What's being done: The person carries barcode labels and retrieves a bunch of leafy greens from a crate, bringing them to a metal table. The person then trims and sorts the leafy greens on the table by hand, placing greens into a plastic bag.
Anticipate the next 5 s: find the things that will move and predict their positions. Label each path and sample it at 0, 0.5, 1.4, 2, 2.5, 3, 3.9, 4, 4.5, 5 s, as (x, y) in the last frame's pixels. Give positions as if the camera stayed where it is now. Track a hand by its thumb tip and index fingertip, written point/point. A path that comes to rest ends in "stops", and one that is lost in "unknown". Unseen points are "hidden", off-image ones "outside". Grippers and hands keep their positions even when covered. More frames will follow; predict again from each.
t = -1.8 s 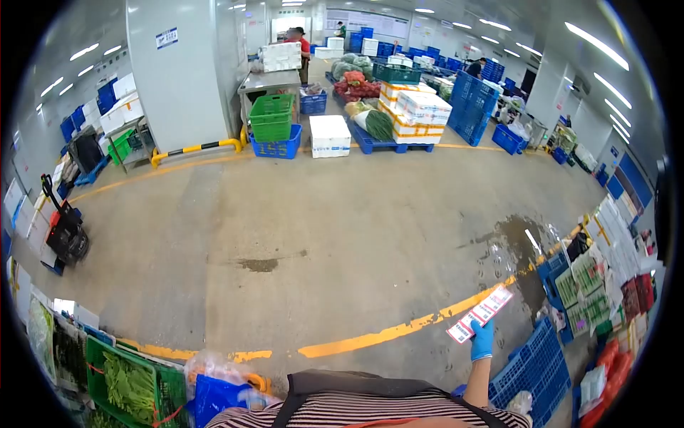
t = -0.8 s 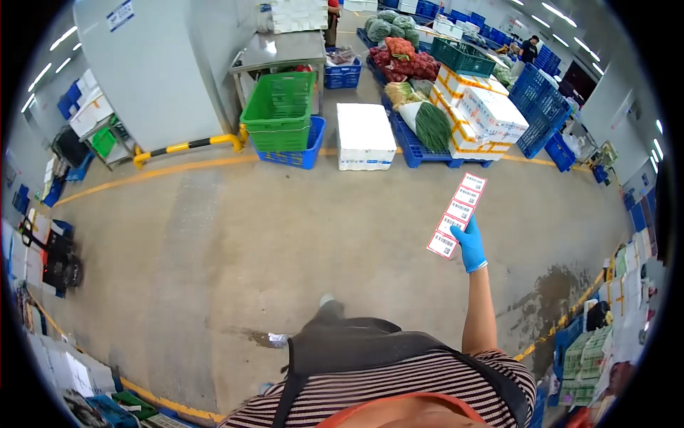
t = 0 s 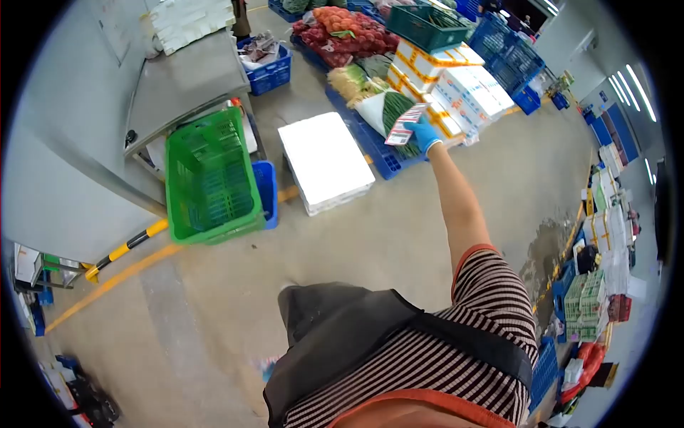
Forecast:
strip of five red-bordered barcode labels: (406, 123) (278, 62) (214, 74) (214, 72) (214, 72) (214, 72) hidden hidden hidden hidden
strip of four red-bordered barcode labels: (245, 312) (191, 276) (218, 234) (229, 203) (232, 206) (214, 195) (221, 297) (227, 323) (346, 414) outside
left hand: (269, 352)/(264, 350) (192, 275)/(188, 273) (221, 230)/(217, 235) (233, 199)/(231, 203) (234, 200)/(231, 209) (215, 187)/(216, 192) (240, 266)/(240, 275) (239, 299)/(240, 304) (351, 419)/(349, 416) outside
right hand: (405, 122)/(408, 112) (278, 67)/(279, 57) (223, 67)/(216, 59) (229, 79)/(226, 70) (239, 81)/(228, 74) (224, 126)/(219, 126) (207, 307)/(215, 305) (215, 332)/(222, 329) outside unknown

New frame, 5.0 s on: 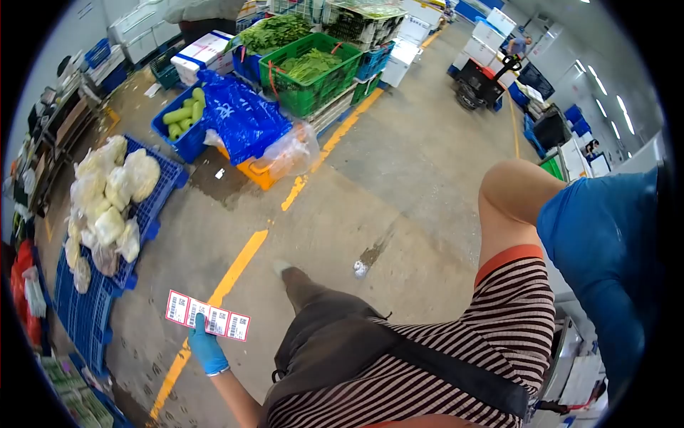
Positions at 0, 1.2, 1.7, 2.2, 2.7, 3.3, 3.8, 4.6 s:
strip of four red-bordered barcode labels: (207, 316) hidden (94, 127) (82, 108) (95, 87) (94, 78) (119, 65) (135, 60)
left hand: (198, 315)/(199, 308) (82, 163)/(86, 163) (91, 123)/(94, 125) (79, 106)/(80, 109) (93, 85)/(95, 87) (93, 76)/(94, 78) (117, 63)/(119, 65) (135, 59)/(136, 61)

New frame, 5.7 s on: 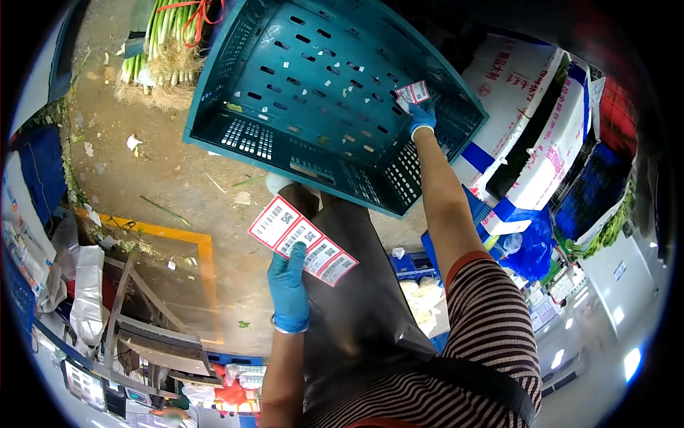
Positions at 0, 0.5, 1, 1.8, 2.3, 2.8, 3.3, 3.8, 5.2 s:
strip of four red-bordered barcode labels: (302, 241) (322, 260) (470, 378) outside outside outside outside outside (131, 426)
single red-bordered barcode label: (405, 104) (399, 127) (520, 410) hidden outside outside (434, 239) (434, 188) outside
short strip of two barcode labels: (413, 92) (412, 116) (518, 357) (541, 418) (515, 398) (521, 370) (409, 162) (369, 134) (369, 134)
left hand: (299, 248)/(300, 237) (317, 267)/(319, 259) (479, 409)/(477, 390) outside unknown
right hand: (411, 103)/(420, 99) (404, 133)/(405, 127) (520, 421)/(531, 395) unknown

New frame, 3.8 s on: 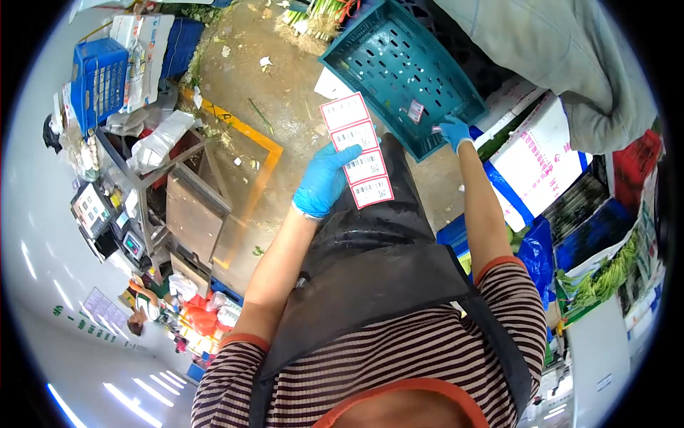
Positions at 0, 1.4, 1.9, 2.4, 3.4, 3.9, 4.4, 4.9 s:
strip of four red-bordered barcode labels: (358, 150) (130, 206) (112, 193) (139, 205) (147, 202) stops
single red-bordered barcode label: (438, 129) (123, 199) (110, 186) (114, 182) (136, 176) (140, 189) hidden hidden
left hand: (360, 147)/(370, 133) (117, 211)/(118, 202) (102, 195)/(105, 191) (132, 206)/(136, 207) (154, 198)/(162, 203) (156, 169)/(165, 169) (190, 146)/(198, 148) (237, 140)/(247, 137)
right hand: (440, 122)/(438, 117) (118, 201)/(122, 197) (103, 187)/(106, 186) (110, 184)/(113, 182) (126, 165)/(128, 163) (134, 192)/(136, 194) (147, 199)/(147, 201) (174, 232)/(174, 238)

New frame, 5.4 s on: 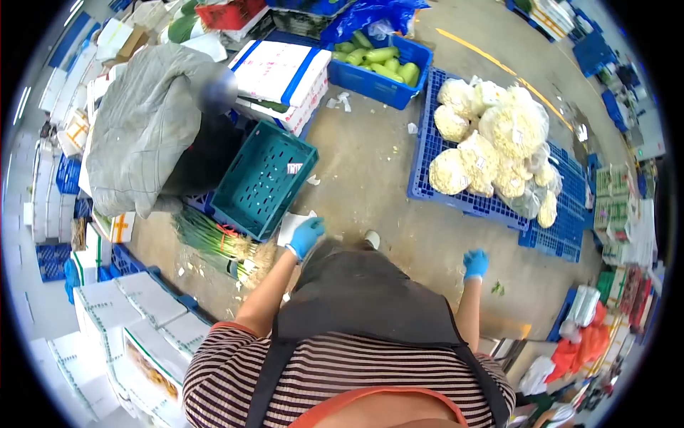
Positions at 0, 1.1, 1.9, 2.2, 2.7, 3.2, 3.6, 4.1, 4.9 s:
left hand: (321, 226)/(321, 221) (340, 17)/(340, 19) outside outside outside outside outside outside outside
right hand: (478, 249)/(474, 248) (412, 39)/(407, 43) outside outside outside outside outside outside outside

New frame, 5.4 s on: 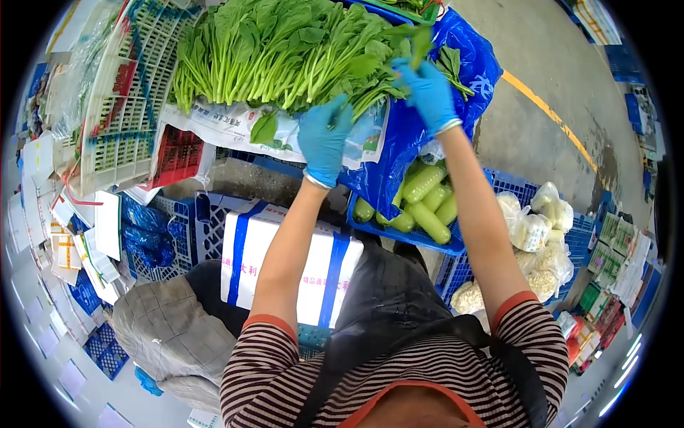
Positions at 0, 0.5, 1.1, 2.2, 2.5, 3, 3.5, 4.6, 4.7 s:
leafy green stalk: (333, 66) (333, 60) (349, 56) (456, 63) (456, 63) hidden hidden hidden hidden
leafy green stalk: hidden hidden hidden (338, 66) (341, 61) (478, 21) (453, 59) hidden hidden
left hand: (352, 112)/(343, 100) (318, 91)/(302, 85) (351, 106)/(340, 90) (331, 106)/(323, 100) (341, 106)/(336, 99) (338, 116)/(330, 97) (263, 150)/(261, 142) (235, 129)/(235, 121) (206, 117)/(206, 109)
right hand: (399, 65)/(399, 71) (387, 123)/(388, 115) (352, 87)/(351, 83) (387, 62)/(386, 50) (338, 93)/(343, 91) (470, 33)/(485, 23) (365, 104)/(358, 107) (345, 91)/(352, 78) (342, 91)/(353, 80)

